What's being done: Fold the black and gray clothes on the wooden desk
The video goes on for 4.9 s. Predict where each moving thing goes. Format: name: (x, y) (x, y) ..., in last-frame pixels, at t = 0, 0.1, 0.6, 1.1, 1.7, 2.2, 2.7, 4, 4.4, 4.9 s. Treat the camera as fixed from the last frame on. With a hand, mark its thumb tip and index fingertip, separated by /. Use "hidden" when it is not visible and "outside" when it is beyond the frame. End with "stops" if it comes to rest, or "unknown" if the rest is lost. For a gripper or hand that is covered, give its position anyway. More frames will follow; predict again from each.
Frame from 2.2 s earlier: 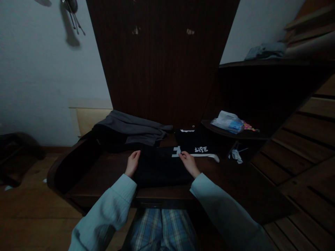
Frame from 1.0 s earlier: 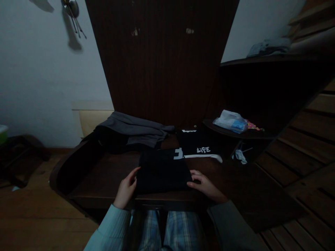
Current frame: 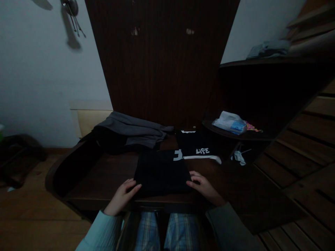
black T-shirt with pale print: (162, 172) (162, 173) (163, 173) (165, 174) (163, 181) (148, 175) (165, 180) (156, 176) stops
left hand: (141, 185)/(139, 189) (143, 183)/(138, 192) (141, 177)/(137, 190) (140, 184)/(143, 177) (148, 211)/(152, 202) (130, 195)/(112, 178) (127, 196)/(120, 182) (134, 190)/(131, 188) (132, 183)/(130, 185) (132, 198)/(132, 189)
right hand: (187, 181)/(191, 188) (187, 181)/(191, 189) (188, 178)/(190, 187) (190, 180)/(191, 181) (169, 220)/(164, 192) (157, 171)/(156, 168) (186, 173)/(181, 172) (180, 184)/(182, 186) (179, 189)/(179, 190) (183, 194)/(178, 190)

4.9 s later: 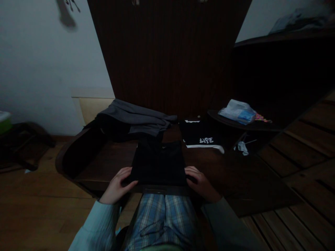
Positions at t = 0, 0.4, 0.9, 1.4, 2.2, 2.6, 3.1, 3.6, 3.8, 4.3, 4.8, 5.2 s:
left hand: (137, 182)/(137, 174) (135, 186)/(136, 181) (135, 180)/(131, 179) (134, 181)/(131, 179) (135, 181)/(136, 177) (134, 179)/(135, 176) (132, 177)/(135, 176) (135, 174)/(131, 179) (135, 173)/(131, 178) (132, 173)/(128, 180) (131, 171)/(131, 177) (133, 172)/(128, 176)
right hand: (185, 179)/(181, 175) (185, 182)/(180, 177) (185, 176)/(180, 174) (185, 175)/(182, 175) (186, 176)/(181, 178) (186, 176)/(181, 179) (179, 184)/(180, 182) (184, 174)/(190, 176) (186, 174)/(185, 172) (186, 171)/(189, 173) (188, 168)/(189, 173) (184, 167)/(189, 173)

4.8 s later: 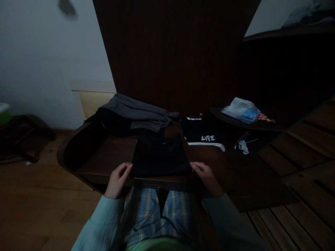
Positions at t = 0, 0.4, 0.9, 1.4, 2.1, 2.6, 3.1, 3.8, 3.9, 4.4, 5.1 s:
left hand: (133, 166)/(132, 172) (134, 167)/(129, 170) (137, 153)/(136, 146) (137, 153)/(135, 147) (135, 153)/(135, 146) (134, 147)/(131, 139) (134, 139)/(134, 138) (136, 142)/(135, 137) stops
right hand: (189, 165)/(190, 169) (185, 164)/(190, 170) (185, 150)/(188, 151) (183, 156)/(182, 148) (184, 152)/(182, 145) (180, 147)/(179, 139) (177, 138)/(177, 138) (184, 163)/(185, 153) (185, 174)/(186, 159) (186, 178)/(184, 166) (185, 175)/(186, 166)

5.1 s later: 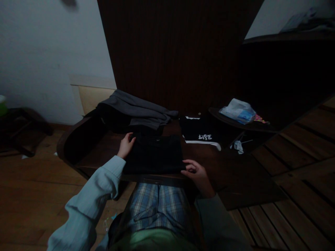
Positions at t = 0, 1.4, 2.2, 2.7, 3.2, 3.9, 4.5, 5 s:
black T-shirt with pale print: (154, 154) (157, 154) (157, 156) (159, 157) (166, 152) (201, 127) stops
left hand: (135, 138)/(134, 134) (133, 153)/(129, 142) (128, 167)/(126, 161) (138, 152)/(136, 142) (150, 147)/(150, 135) (187, 128)/(186, 119) (156, 133)/(161, 128) (134, 131)/(132, 127)
right hand: (182, 171)/(183, 163) (183, 167)/(183, 157) (184, 165)/(185, 163) (180, 151)/(180, 145) (186, 150)/(182, 137) (213, 127)/(214, 119) (195, 130)/(197, 127) (191, 125)/(190, 124)

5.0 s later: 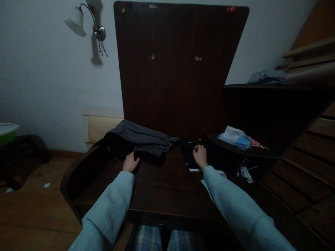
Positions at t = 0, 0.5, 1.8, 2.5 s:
gray garment: (144, 137) (143, 138) (145, 148) (147, 150)
left hand: (138, 158)/(136, 153) (137, 159)/(138, 154) (138, 160)/(141, 157) (121, 153)/(116, 147)
right hand: (194, 151)/(192, 150) (160, 154)/(157, 151) (161, 169)/(159, 174) (166, 164)/(168, 160)

